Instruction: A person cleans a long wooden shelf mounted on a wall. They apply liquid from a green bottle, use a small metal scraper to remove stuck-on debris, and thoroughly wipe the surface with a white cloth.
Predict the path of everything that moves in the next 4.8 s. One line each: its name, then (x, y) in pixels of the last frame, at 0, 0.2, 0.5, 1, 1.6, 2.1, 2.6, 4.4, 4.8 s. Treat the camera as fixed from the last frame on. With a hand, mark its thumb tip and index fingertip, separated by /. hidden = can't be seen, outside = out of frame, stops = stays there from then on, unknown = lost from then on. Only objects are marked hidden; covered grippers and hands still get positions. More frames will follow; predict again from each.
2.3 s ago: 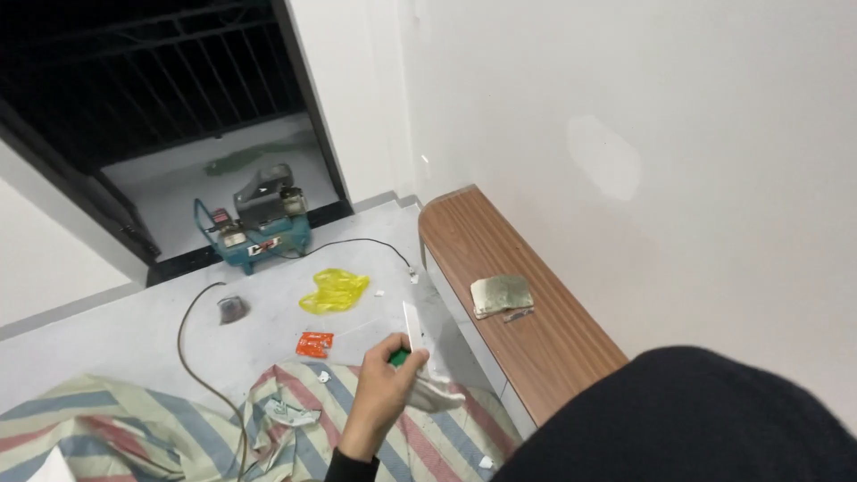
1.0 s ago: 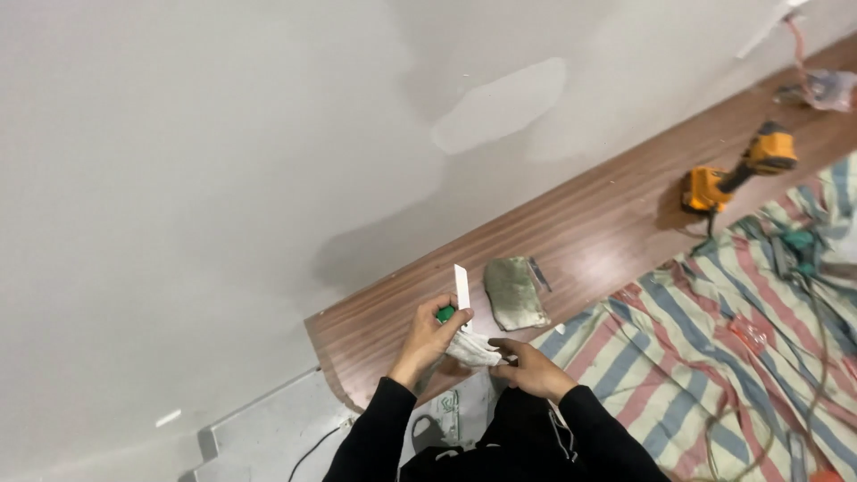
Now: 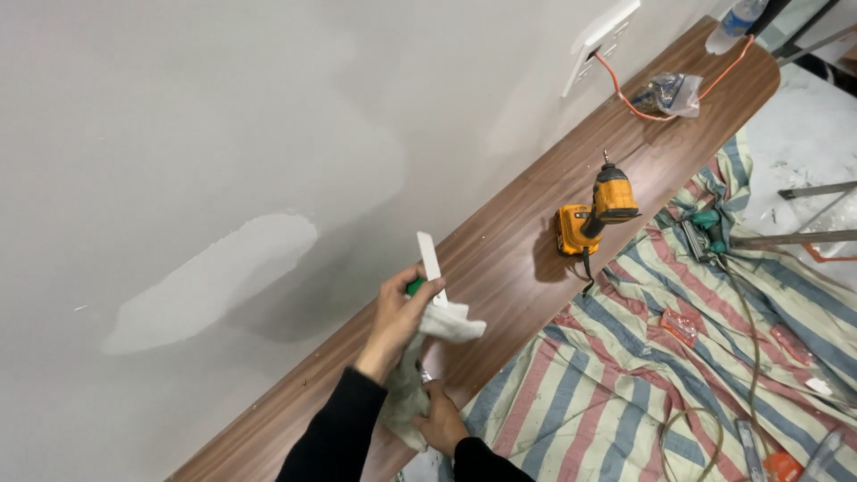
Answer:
green bottle: (416, 288) (461, 241) (509, 242) (495, 254) (498, 236) (498, 236) (498, 236) hidden hidden
silver scraper blade: (428, 258) (476, 211) (524, 178) (507, 185) (450, 282) (467, 285) hidden hidden hidden
white cloth with one stained side: (442, 325) (485, 273) (528, 237) (515, 244) (467, 327) (475, 321) (475, 321) (475, 321) hidden
dirty grey-green folded rag: (406, 408) (433, 395) (501, 374) (534, 365) (542, 368) (516, 369) (558, 387) hidden hidden
orange cordless drill: (596, 214) (596, 214) (596, 214) (596, 214) (596, 214) (596, 214) (596, 214) (595, 205) (764, 254)
left hand: (439, 283)/(437, 293) (487, 234)/(483, 246) (534, 196)/(524, 209) (516, 209)/(508, 220) (461, 289)/(461, 294) (433, 383)/(418, 368) (524, 236)/(483, 194) unknown
right hand: (414, 415)/(415, 398) (445, 406)/(446, 385) (511, 399)/(500, 378) (537, 382)/(530, 365) (547, 388)/(547, 369) (527, 384)/(530, 377) (563, 397)/(566, 393) (595, 202)/(621, 171) (784, 250)/(802, 236)

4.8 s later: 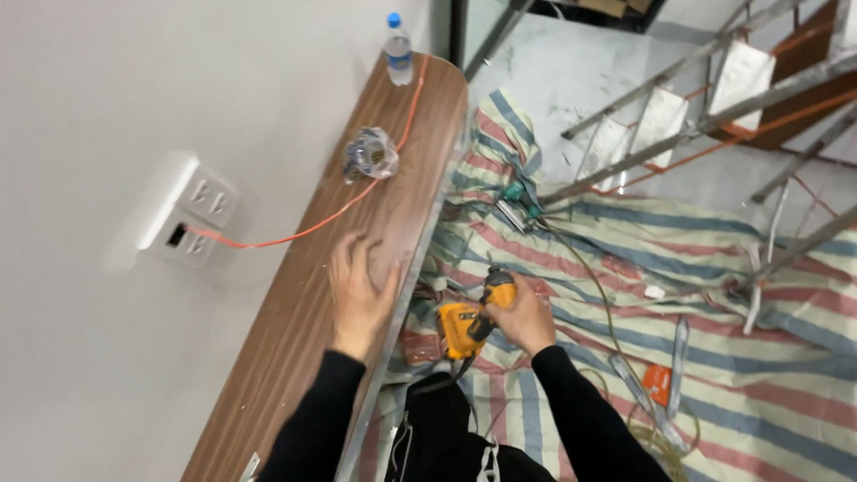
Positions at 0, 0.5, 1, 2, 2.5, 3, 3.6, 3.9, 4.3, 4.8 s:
orange cordless drill: (477, 313) (612, 250) (602, 253) (575, 300) stops
clear plastic bag of screws: (371, 154) (368, 156) (361, 150) (528, 298) stops
clear water bottle with blue cap: (398, 51) (398, 51) (398, 51) (398, 51) (398, 51) (398, 51) (397, 52) (408, 49) (498, 3) outside
left hand: (387, 263)/(369, 241) (378, 181)/(352, 145) (351, 134)/(351, 132) (527, 303)/(523, 303) (521, 300)/(512, 295) (487, 143)/(472, 129) (417, 56)/(396, 45) (418, 38)/(409, 39) outside outside
right hand: (483, 309)/(503, 274) (610, 250)/(645, 235) (607, 251)/(632, 242) (570, 304)/(589, 292) (579, 308)/(602, 300) (548, 245)/(546, 247) (512, 112)/(511, 120) (534, 86)/(534, 94) (578, 46)/(573, 56) outside

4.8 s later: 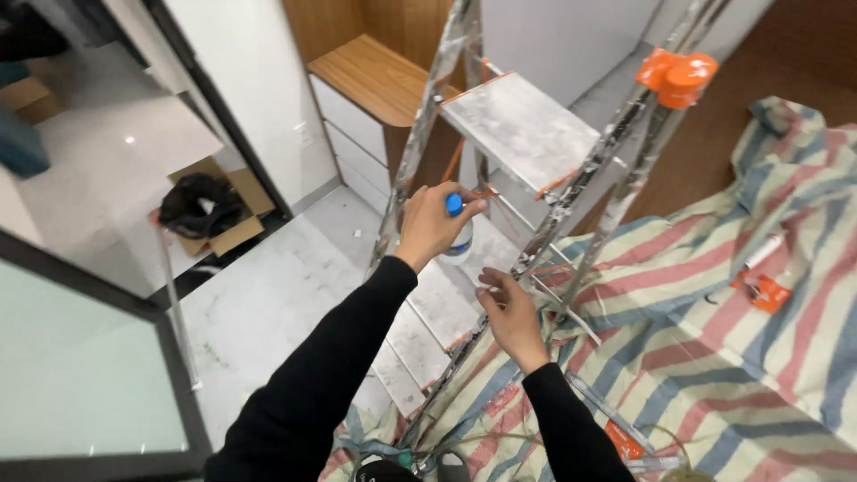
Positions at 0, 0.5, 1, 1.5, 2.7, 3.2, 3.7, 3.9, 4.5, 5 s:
clear water bottle with blue cap: (457, 228) (489, 222) (483, 219) hidden hidden hidden hidden hidden hidden hidden
left hand: (481, 207)/(471, 206) (520, 211)/(508, 207) (435, 295)/(423, 259) outside outside outside outside outside outside outside
right hand: (475, 292)/(481, 270) (493, 284)/(508, 274) (488, 367)/(501, 356) outside outside outside outside outside outside outside

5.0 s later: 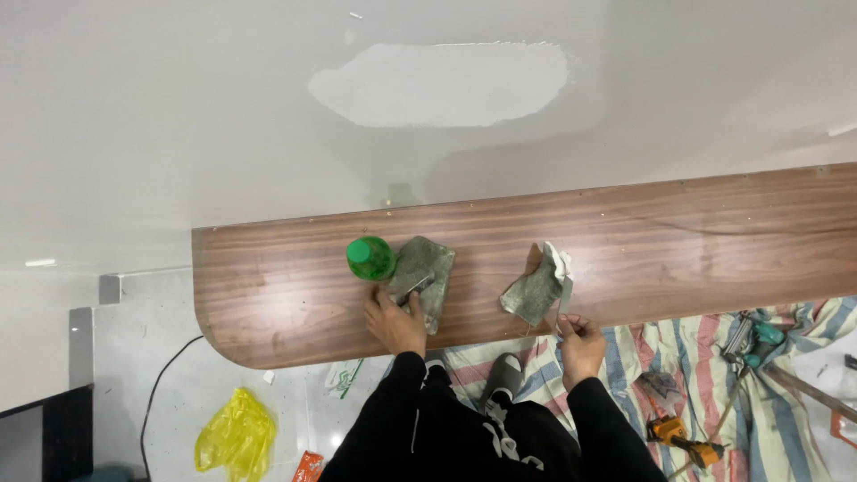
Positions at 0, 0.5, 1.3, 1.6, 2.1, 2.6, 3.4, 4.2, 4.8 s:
silver scraper blade: (565, 297) (566, 253) (497, 264) (448, 315) outside outside (500, 351) (440, 300) (436, 293)
white cloth with one stained side: (537, 287) (537, 287) (501, 315) (472, 358) outside outside outside (357, 398) (483, 362)
dirty grey-green folded rag: (422, 281) (424, 319) outside outside outside outside hidden hidden hidden
dark spare blade: (419, 287) (426, 314) hidden hidden hidden hidden hidden hidden hidden
left hand: (416, 293)/(399, 293) (422, 330)/(409, 322) outside outside outside outside outside (372, 401)/(358, 390) (395, 289)/(345, 241)
right hand: (559, 317)/(563, 319) (565, 274)/(567, 273) (513, 286)/(503, 285) (467, 333)/(456, 334) outside outside (512, 360)/(508, 359) (455, 310)/(454, 306) (487, 368)/(490, 359)

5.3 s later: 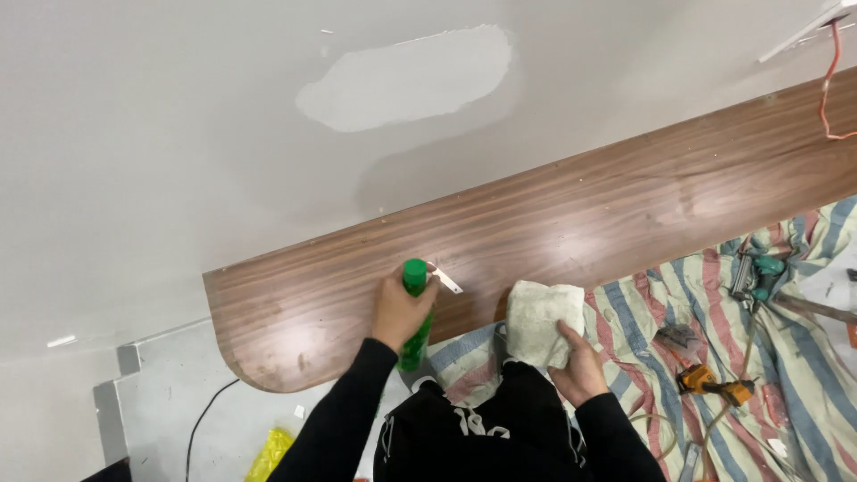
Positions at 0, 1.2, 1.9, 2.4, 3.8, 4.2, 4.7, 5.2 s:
green bottle: (415, 321) (446, 380) (478, 374) (478, 363) hidden hidden outside outside
silver scraper blade: (446, 280) (458, 308) (475, 314) (491, 319) hidden hidden (334, 472) outside
white cloth with one stained side: (544, 323) (699, 223) (668, 206) (670, 217) (513, 192) (374, 235) (311, 347) (413, 274)
left hand: (435, 279)/(433, 276) (467, 357)/(470, 314) (483, 339)/(481, 342) (482, 329)/(480, 333) (449, 392)/(448, 396) (360, 455)/(363, 458) (339, 481)/outside outside
right hand: (559, 324)/(551, 318) (713, 218)/(708, 221) (645, 225)/(655, 200) (669, 212)/(686, 196) (501, 190)/(516, 172) (354, 243)/(360, 229) (327, 326)/(314, 330) (401, 311)/(407, 279)

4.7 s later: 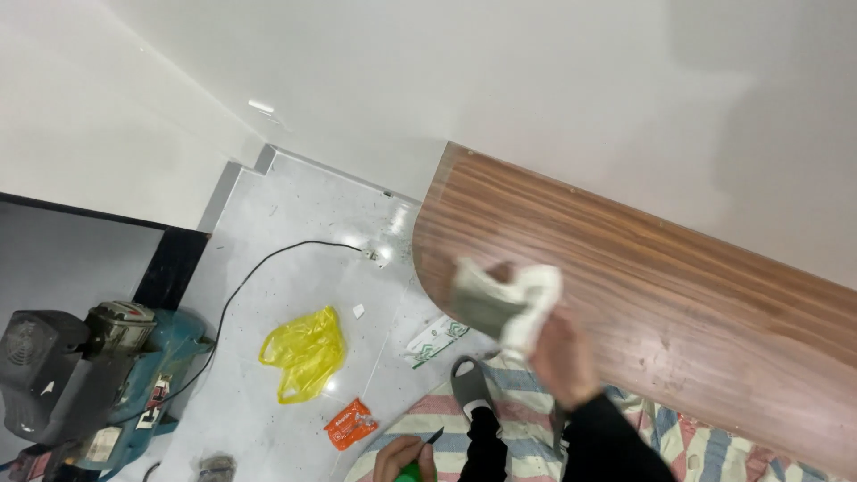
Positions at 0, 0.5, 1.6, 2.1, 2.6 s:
green bottle: (410, 474) (399, 474) (504, 388) (756, 361) outside
silver scraper blade: (434, 436) (418, 438) (529, 346) (784, 329) outside
white cloth with one stained side: (505, 304) (637, 310) (547, 296) outside (835, 433)
left hand: (428, 446)/(422, 449) (414, 443)/(408, 442) (512, 346)/(508, 352) (770, 327)/(759, 330) outside
right hand: (544, 300)/(516, 290) (589, 335)/(622, 309) (535, 331)/(552, 301) outside outside/(849, 447)

